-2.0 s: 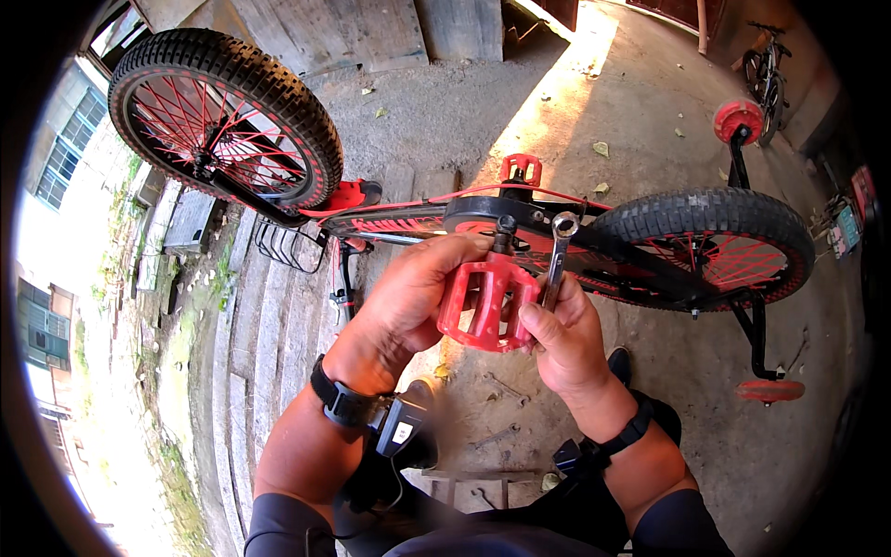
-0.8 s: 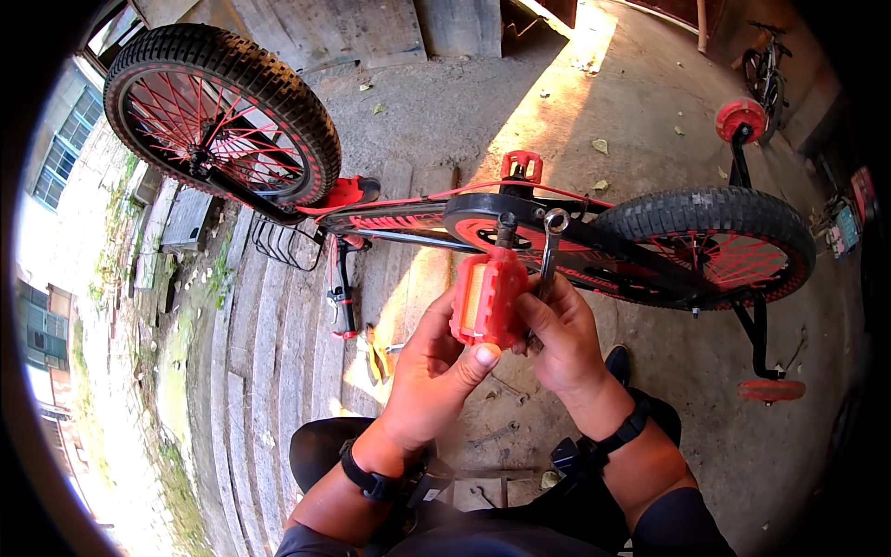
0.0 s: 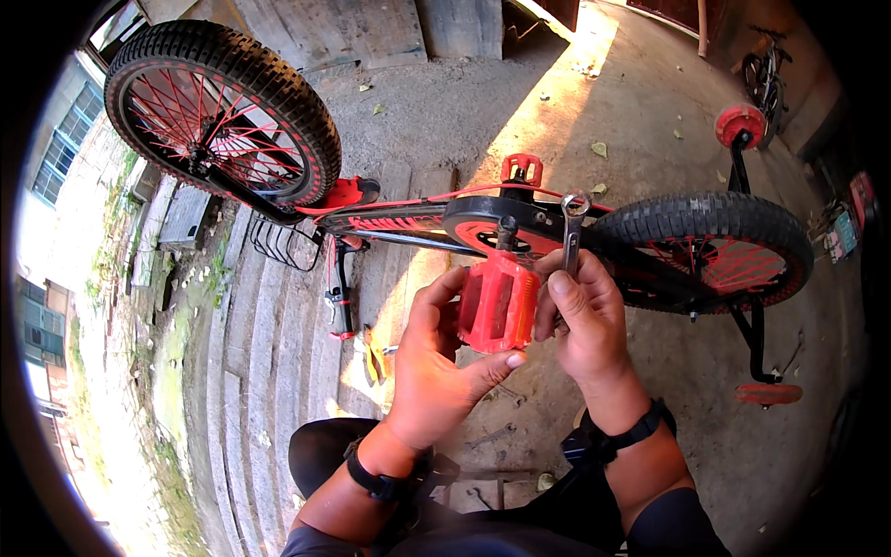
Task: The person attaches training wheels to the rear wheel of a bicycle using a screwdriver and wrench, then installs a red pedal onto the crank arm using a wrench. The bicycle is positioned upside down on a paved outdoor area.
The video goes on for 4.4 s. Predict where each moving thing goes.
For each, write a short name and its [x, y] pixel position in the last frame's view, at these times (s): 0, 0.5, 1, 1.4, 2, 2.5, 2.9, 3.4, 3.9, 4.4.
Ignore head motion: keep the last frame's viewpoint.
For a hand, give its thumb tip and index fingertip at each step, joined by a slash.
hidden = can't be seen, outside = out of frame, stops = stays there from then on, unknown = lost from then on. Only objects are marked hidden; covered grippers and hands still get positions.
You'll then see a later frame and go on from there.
red plastic bicycle pedal: [497, 305] [501, 304] [505, 300] [506, 299] [512, 298] [509, 300] [517, 300] [521, 302] [526, 302] [529, 303]
silver combination wrench: [571, 253] [579, 201] [541, 210] [550, 209] [545, 210] [590, 212] [605, 237] [593, 246] [644, 180] [488, 168]
left hand: [524, 357]/[459, 271] [529, 357]/[464, 273] [528, 351]/[469, 265] [519, 349]/[463, 259] [516, 347]/[465, 258] [519, 345]/[464, 264] [527, 349]/[473, 267] [531, 349]/[478, 268] [533, 350]/[480, 270] [538, 352]/[490, 268]
right hand: [556, 273]/[543, 270] [563, 218]/[564, 217] [520, 232]/[517, 213] [523, 234]/[531, 220] [520, 240]/[521, 215] [595, 220]/[579, 213] [625, 260]/[607, 245] [632, 256]/[618, 234] [625, 192]/[618, 189] [490, 190]/[519, 178]

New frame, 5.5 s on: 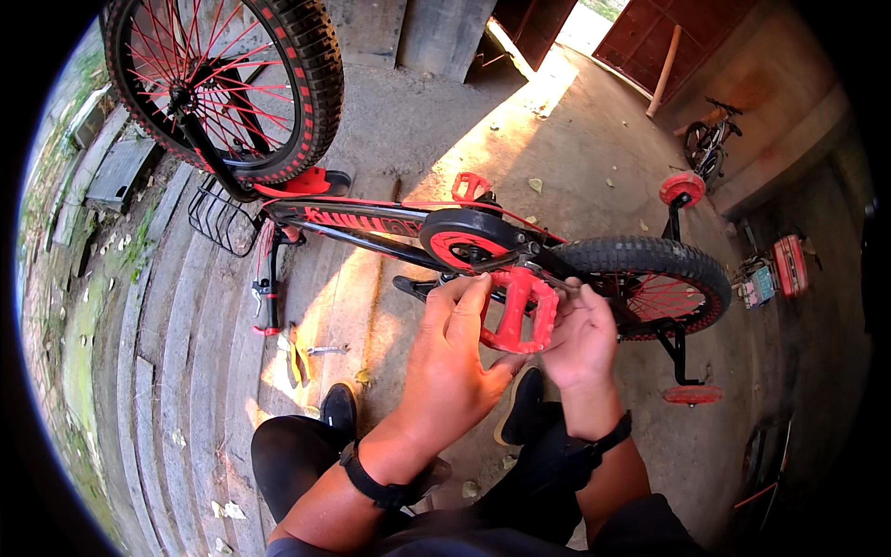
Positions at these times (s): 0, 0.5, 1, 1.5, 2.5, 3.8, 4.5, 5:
silver combination wrench: [564, 284] [602, 271] [591, 260] [551, 283] [600, 268] [573, 279] [624, 256] [589, 239]
right hand: [589, 289]/[574, 278] [634, 270]/[616, 267] [596, 253]/[589, 253] [563, 282]/[544, 275] [611, 264]/[602, 269] [603, 272]/[591, 277] [634, 234]/[613, 245] [553, 247]/[561, 244]

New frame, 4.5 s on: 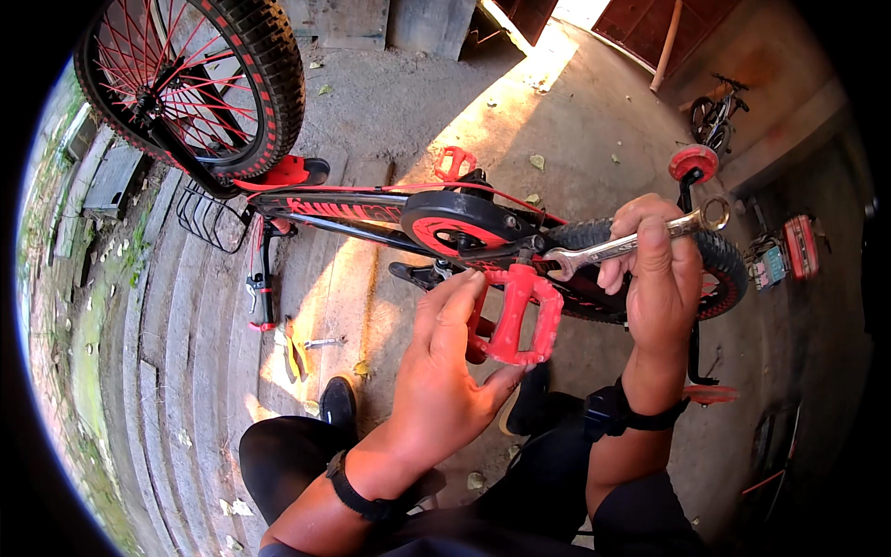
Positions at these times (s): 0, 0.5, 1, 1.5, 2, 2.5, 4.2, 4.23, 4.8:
red plastic bicycle pedal: [519, 315] [519, 315] [518, 315] [521, 314] [523, 314] [519, 316] [483, 311] stops
silver combination wrench: [633, 242] [591, 224] [534, 203] [583, 276] [583, 280] [582, 284] [350, 237] [340, 232] [412, 232]
left hand: [520, 364]/[478, 274] [517, 363]/[485, 272] [515, 363]/[486, 274] [519, 363]/[484, 272] [520, 365]/[485, 272] [523, 365]/[486, 279] [341, 226]/[341, 224] [336, 219]/[336, 217] [395, 219]/[404, 218]
right hand: [646, 216]/[621, 229] [545, 234]/[556, 230] [511, 227]/[524, 217] [619, 271]/[593, 266] [592, 276]/[558, 272] [585, 274]/[560, 266] [529, 300]/[463, 279] [528, 302]/[464, 279] [500, 319]/[457, 273]

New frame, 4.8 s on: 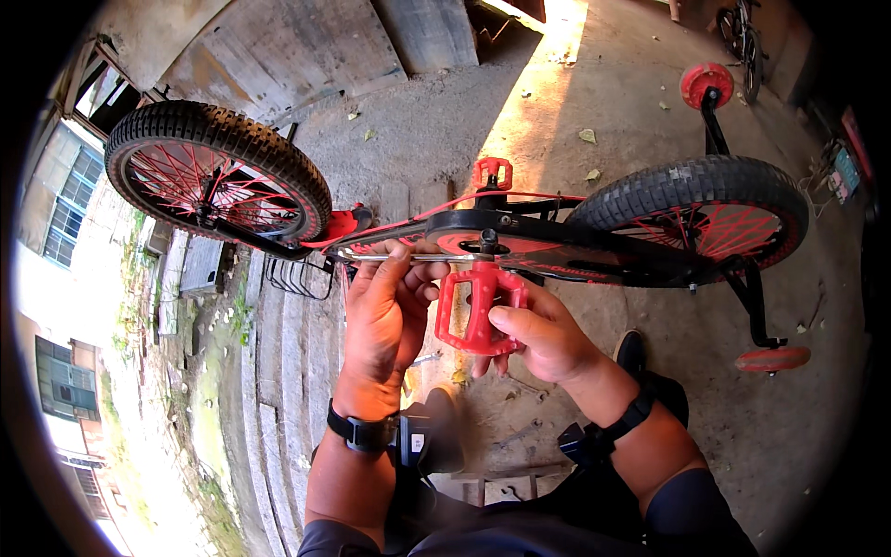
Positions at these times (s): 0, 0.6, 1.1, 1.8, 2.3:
silver combination wrench: [415, 256] [437, 201] [405, 267] [443, 270] [399, 236]
left hand: [398, 250]/[404, 247] [467, 214]/[459, 206] [386, 260]/[397, 255] [424, 268]/[445, 258] [428, 234]/[425, 229]

